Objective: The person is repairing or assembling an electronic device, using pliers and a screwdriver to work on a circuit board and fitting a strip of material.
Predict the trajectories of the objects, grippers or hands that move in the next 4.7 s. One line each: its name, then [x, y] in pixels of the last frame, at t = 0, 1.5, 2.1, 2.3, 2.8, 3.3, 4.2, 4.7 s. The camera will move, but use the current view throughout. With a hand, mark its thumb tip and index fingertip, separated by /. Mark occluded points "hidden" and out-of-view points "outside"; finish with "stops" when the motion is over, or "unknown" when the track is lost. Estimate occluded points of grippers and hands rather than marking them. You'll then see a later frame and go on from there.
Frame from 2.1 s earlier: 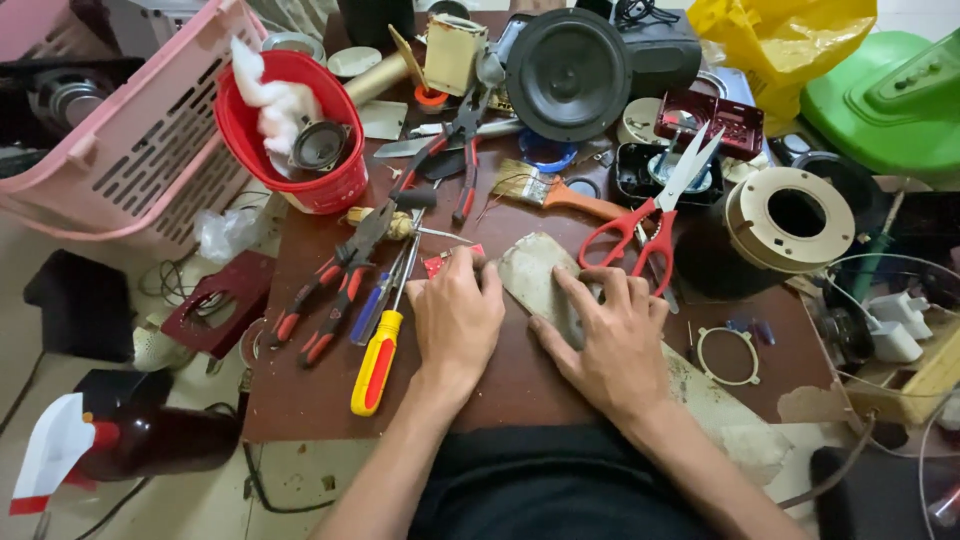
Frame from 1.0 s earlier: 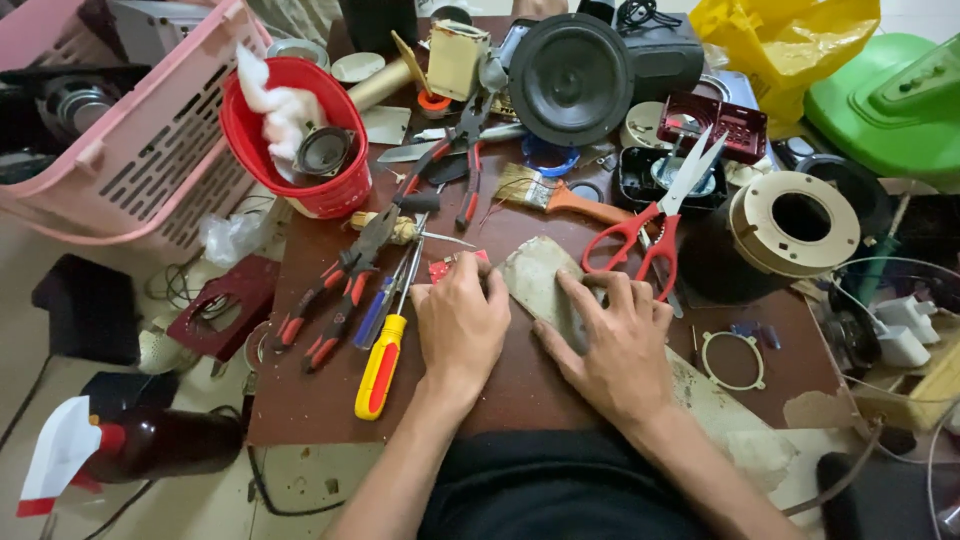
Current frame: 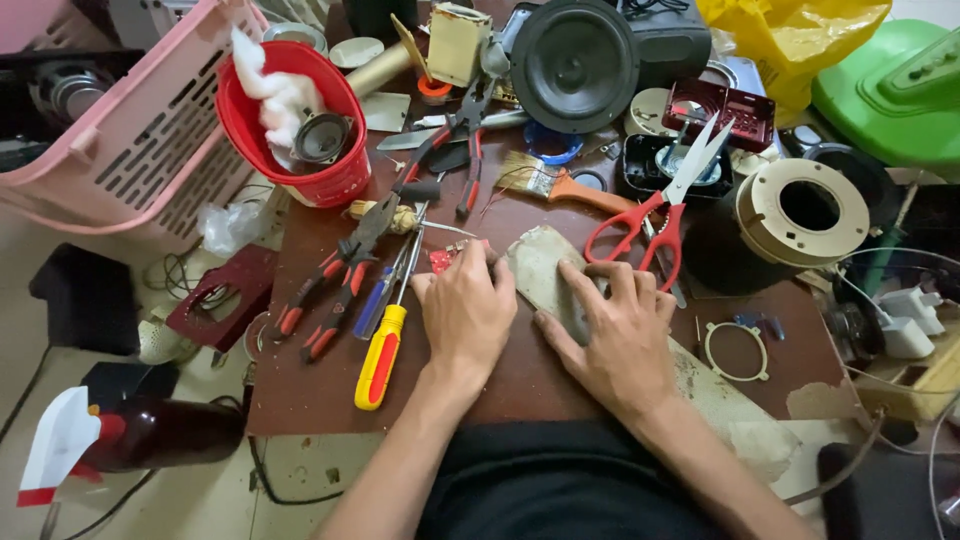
left hand: [502, 264]/[492, 264] [530, 259]/[521, 261] [542, 265]/[534, 259] [542, 268]/[534, 265] [544, 272]/[536, 269] [548, 276]/[538, 276] [543, 270]/[534, 267] [504, 257]/[493, 258]
right hand: [538, 316]/[561, 265] [539, 333]/[546, 284] [544, 335]/[547, 285] [548, 335]/[554, 291] [548, 332]/[554, 295] [549, 334]/[557, 296] [549, 337]/[556, 297] [533, 358]/[556, 270]

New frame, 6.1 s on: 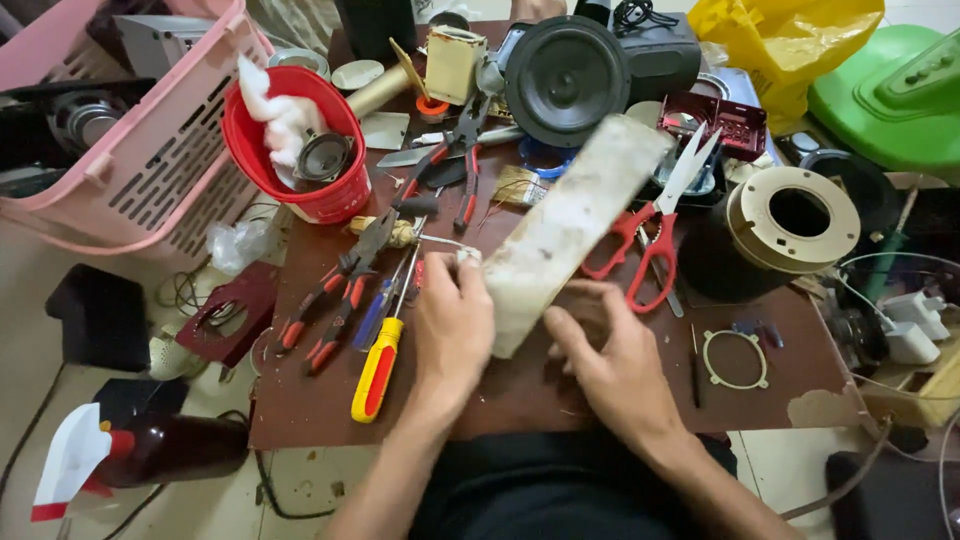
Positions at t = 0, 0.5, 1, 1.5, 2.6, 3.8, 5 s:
long dirty beige strip: [570, 233] [607, 241] [581, 220] [578, 212] [587, 215] [585, 222] [588, 224]
small folded sandpaper scrap: [470, 256] [499, 291] [512, 270] [535, 258] [547, 252] [549, 261] [555, 267]
left hand: [469, 261]/[467, 275] [499, 301]/[502, 303] [511, 274]/[512, 280] [531, 263]/[533, 268] [549, 267]/[549, 267] [549, 270]/[548, 279] [551, 274]/[552, 280]
right hand: [552, 322]/[562, 292] [616, 286]/[618, 267] [601, 257]/[603, 245] [576, 261]/[596, 251] [604, 254]/[609, 253] [578, 268]/[590, 256] [577, 270]/[593, 259]

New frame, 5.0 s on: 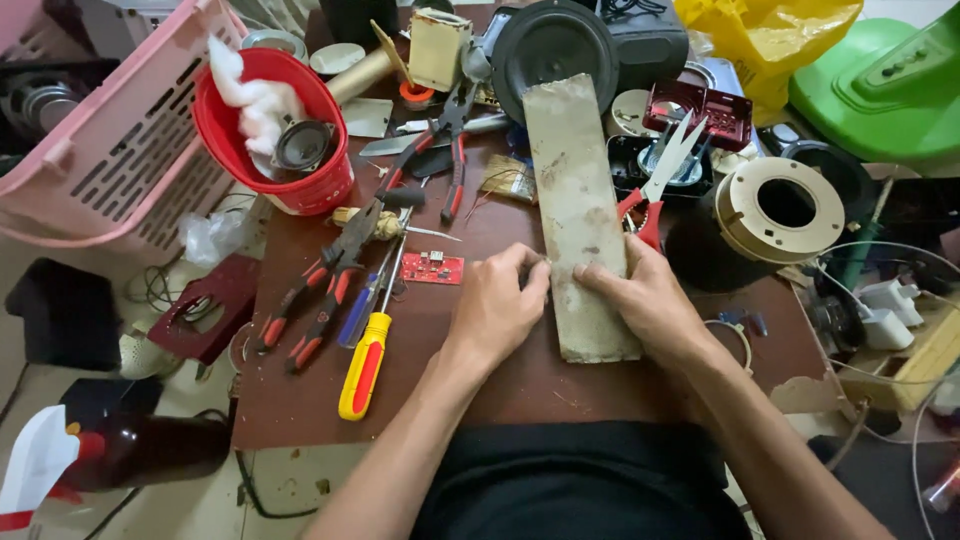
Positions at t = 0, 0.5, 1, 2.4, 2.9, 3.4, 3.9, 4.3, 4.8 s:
long dirty beige strip: [579, 219] [580, 211] [564, 210] [572, 210] [570, 211] [561, 216] [556, 223] stops
small folded sandpaper scrap: [546, 262] [538, 254] [525, 243] [534, 256] [534, 254] [527, 249] [525, 247] [531, 259] [529, 258]
left hand: [542, 269]/[543, 276] [537, 264]/[542, 273] [529, 255]/[531, 260] [533, 266]/[532, 275] [534, 266]/[530, 275] [528, 261]/[530, 272] [523, 257]/[523, 264] [530, 270]/[526, 279] [527, 265]/[525, 275]
right hand: [568, 266]/[584, 255] [564, 253]/[582, 243] [546, 252]/[571, 242] [553, 253]/[576, 249] [557, 251]/[578, 249] [555, 252]/[570, 248] [551, 260]/[565, 251] [552, 267]/[570, 258] [554, 265]/[571, 258]

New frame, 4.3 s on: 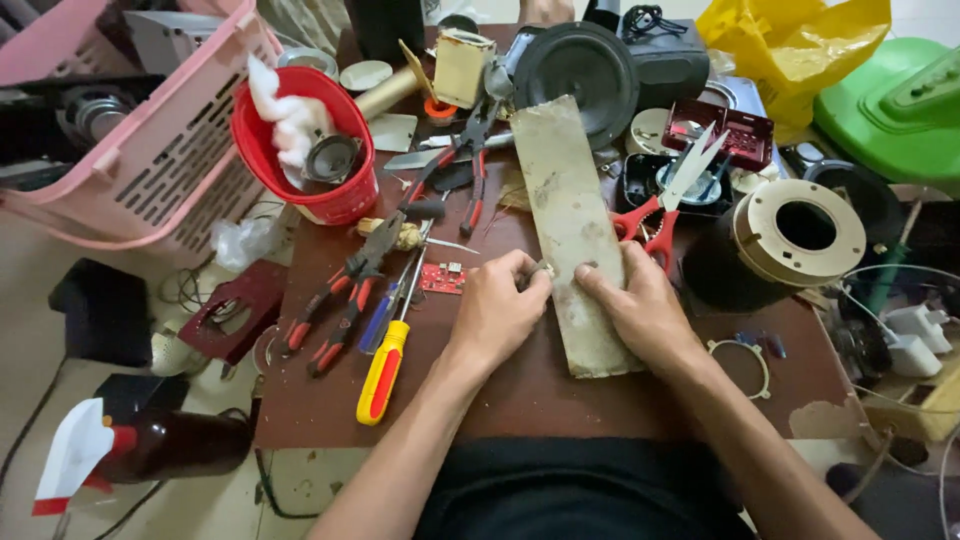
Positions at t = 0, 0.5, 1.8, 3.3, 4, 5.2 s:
small folded sandpaper scrap: [545, 268] [543, 267] [551, 288] [551, 306] [546, 273] [538, 257]
left hand: [544, 280]/[540, 288] [541, 275]/[539, 284] [546, 298]/[542, 308] [548, 315]/[547, 326] [547, 283]/[546, 296] [536, 267]/[535, 284]

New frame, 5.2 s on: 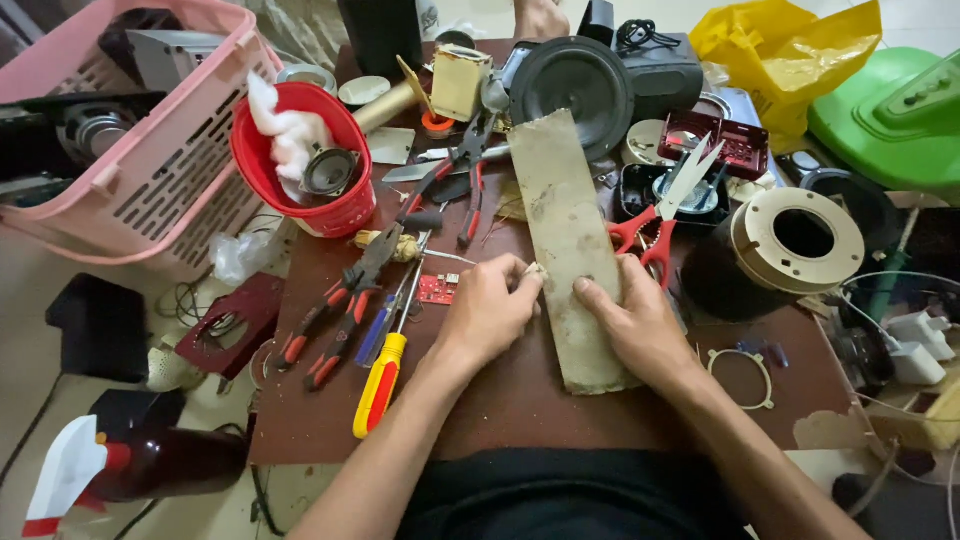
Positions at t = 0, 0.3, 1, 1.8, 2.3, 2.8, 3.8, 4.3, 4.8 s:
small folded sandpaper scrap: [537, 272] [553, 307] [551, 308] [555, 308] [555, 309] [539, 281] [540, 278] [536, 280] [542, 291]
left hand: [536, 281]/[535, 297] [546, 312]/[544, 328] [545, 318]/[544, 330] [548, 316]/[547, 330] [548, 315]/[546, 331] [541, 292]/[541, 305] [539, 290]/[543, 301] [539, 293]/[542, 300] [538, 301]/[539, 310]

